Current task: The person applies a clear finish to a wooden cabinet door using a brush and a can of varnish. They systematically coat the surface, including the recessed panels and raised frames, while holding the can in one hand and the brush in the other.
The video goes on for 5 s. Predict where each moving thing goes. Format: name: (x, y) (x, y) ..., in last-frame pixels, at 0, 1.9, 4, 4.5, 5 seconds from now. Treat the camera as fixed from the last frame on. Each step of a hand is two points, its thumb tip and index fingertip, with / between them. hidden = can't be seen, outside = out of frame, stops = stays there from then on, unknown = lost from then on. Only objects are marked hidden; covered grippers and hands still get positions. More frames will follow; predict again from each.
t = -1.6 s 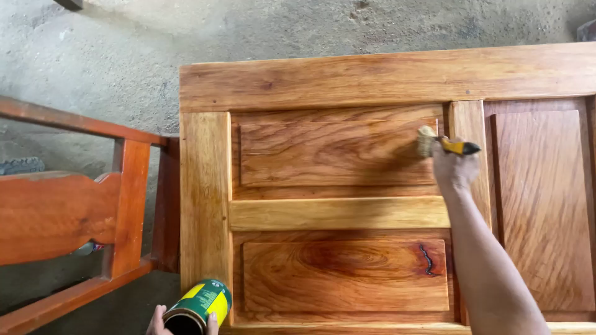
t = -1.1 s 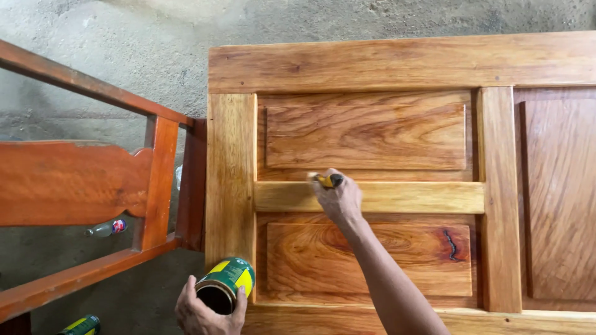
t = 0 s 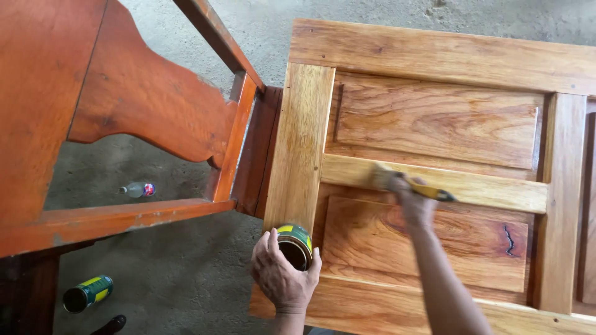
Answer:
yellow-handled paintbrush: (412, 186) (585, 270) (585, 295) (576, 265) (581, 231)
right hand: (398, 181)/(399, 182) (566, 255)/(573, 261) (563, 294)/(573, 300) (564, 257)/(578, 262) (561, 223)/(574, 227)

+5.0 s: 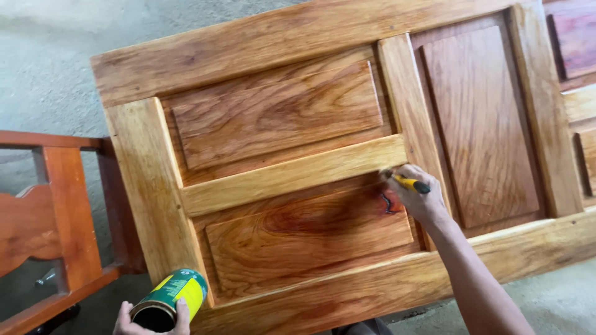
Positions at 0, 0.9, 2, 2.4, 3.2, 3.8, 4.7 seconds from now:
yellow-handled paintbrush: (404, 181) (295, 209) (400, 171) (379, 184) (272, 204) (251, 203) (280, 197)
green and yellow varnish can: hidden (155, 297) (164, 296) (164, 296) (150, 303) (138, 312) (125, 316)
right hand: (388, 178)/(399, 178) (301, 201)/(299, 202) (394, 175)/(404, 175) (369, 189)/(374, 185) (260, 213)/(271, 206) (246, 214)/(253, 205) (274, 201)/(285, 199)

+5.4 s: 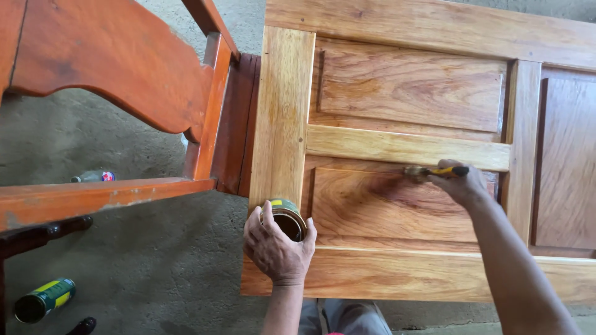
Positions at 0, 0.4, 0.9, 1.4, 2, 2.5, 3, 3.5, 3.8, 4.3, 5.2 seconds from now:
yellow-handled paintbrush: (436, 171) (379, 175) (477, 176) (382, 177) (459, 232) (344, 244) (354, 244) (392, 255) (342, 259) (476, 280) (488, 277)
green and yellow varnish can: (284, 220) (293, 219) (303, 219) (302, 221) (299, 216) (291, 222) (287, 220) (292, 220) (292, 222) (294, 225) (291, 232)
left hand: (309, 217)/(265, 202) (312, 216)/(272, 200) (318, 218)/(277, 201) (315, 222)/(273, 205) (315, 215)/(278, 197) (313, 220)/(272, 203) (310, 218)/(270, 201) (311, 219)/(272, 201) (309, 222)/(272, 202) (307, 224)/(271, 205) (298, 229)/(266, 215)
right hand: (426, 177)/(438, 173) (387, 174)/(379, 172) (469, 182)/(478, 176) (381, 185)/(385, 177) (439, 232)/(452, 233) (336, 251)/(336, 241) (342, 249)/(347, 246) (373, 256)/(378, 250) (337, 265)/(336, 255) (461, 272)/(469, 274) (481, 265)/(482, 267)

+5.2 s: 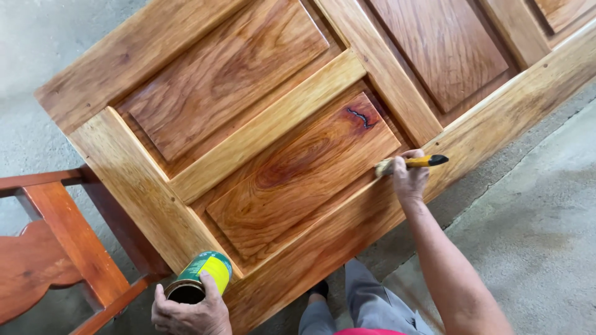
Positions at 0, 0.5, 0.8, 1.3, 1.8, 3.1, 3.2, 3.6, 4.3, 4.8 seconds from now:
yellow-handled paintbrush: (412, 163) (318, 227) (389, 179) (364, 199) (427, 121) (425, 137) (423, 137) (309, 213) (376, 191) (293, 233)
green and yellow varnish can: (199, 279) (201, 278) (201, 276) (202, 276) (203, 276) (198, 274) (197, 275) (193, 276) (184, 281) (177, 286)
left hand: (204, 271)/(161, 289) (205, 270)/(162, 288) (206, 269)/(162, 287) (207, 269)/(162, 287) (208, 270)/(165, 287) (207, 268)/(159, 288) (207, 270)/(160, 287) (203, 269)/(151, 287) (197, 270)/(149, 288) (197, 269)/(146, 289)
right hand: (399, 157)/(402, 157) (315, 215)/(321, 211) (376, 171)/(380, 169) (355, 187)/(360, 183) (405, 119)/(418, 113) (409, 136)/(422, 131) (408, 149)/(426, 145) (305, 206)/(307, 203) (364, 183)/(372, 190) (281, 238)/(286, 236)

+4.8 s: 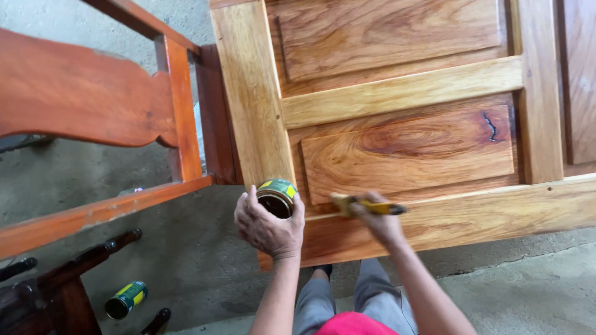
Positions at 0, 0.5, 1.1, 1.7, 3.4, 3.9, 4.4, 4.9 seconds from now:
yellow-handled paintbrush: (368, 207) (343, 190) (336, 126) (348, 93) (535, 136) (551, 89) outside outside
green and yellow varnish can: (276, 198) (272, 198) (273, 198) (280, 195) hidden hidden (491, 85) (558, 29)
right hand: (354, 206)/(358, 206) (330, 184)/(339, 189) (336, 131)/(343, 126) (335, 108)/(350, 102) (522, 137)/(532, 138) (536, 87)/(547, 96) outside outside

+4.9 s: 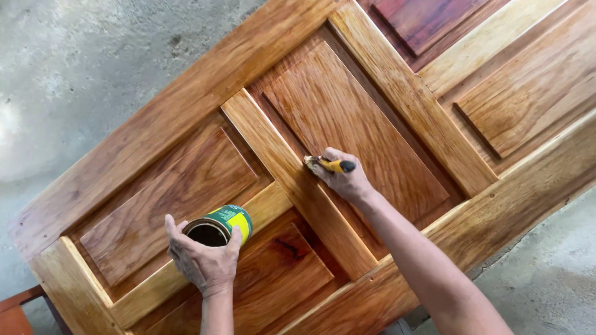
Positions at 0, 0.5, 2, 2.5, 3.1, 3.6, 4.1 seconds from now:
yellow-handled paintbrush: (328, 165) (399, 232) (346, 187) (278, 70) (329, 147) (269, 77) (357, 8)
green and yellow varnish can: (218, 230) (218, 219) (194, 215) (198, 214) (207, 216) (215, 212) (217, 215)
left hand: (234, 226)/(164, 216) (233, 218)/(169, 205) (222, 213)/(156, 202) (234, 209)/(160, 205) (232, 213)/(171, 205) (236, 212)/(175, 205) (233, 213)/(181, 210)
right hand: (313, 167)/(330, 167) (380, 237)/(391, 239) (333, 189)/(346, 190) (264, 87)/(271, 89) (317, 157)/(317, 159) (260, 82)/(270, 79) (342, 12)/(354, 9)

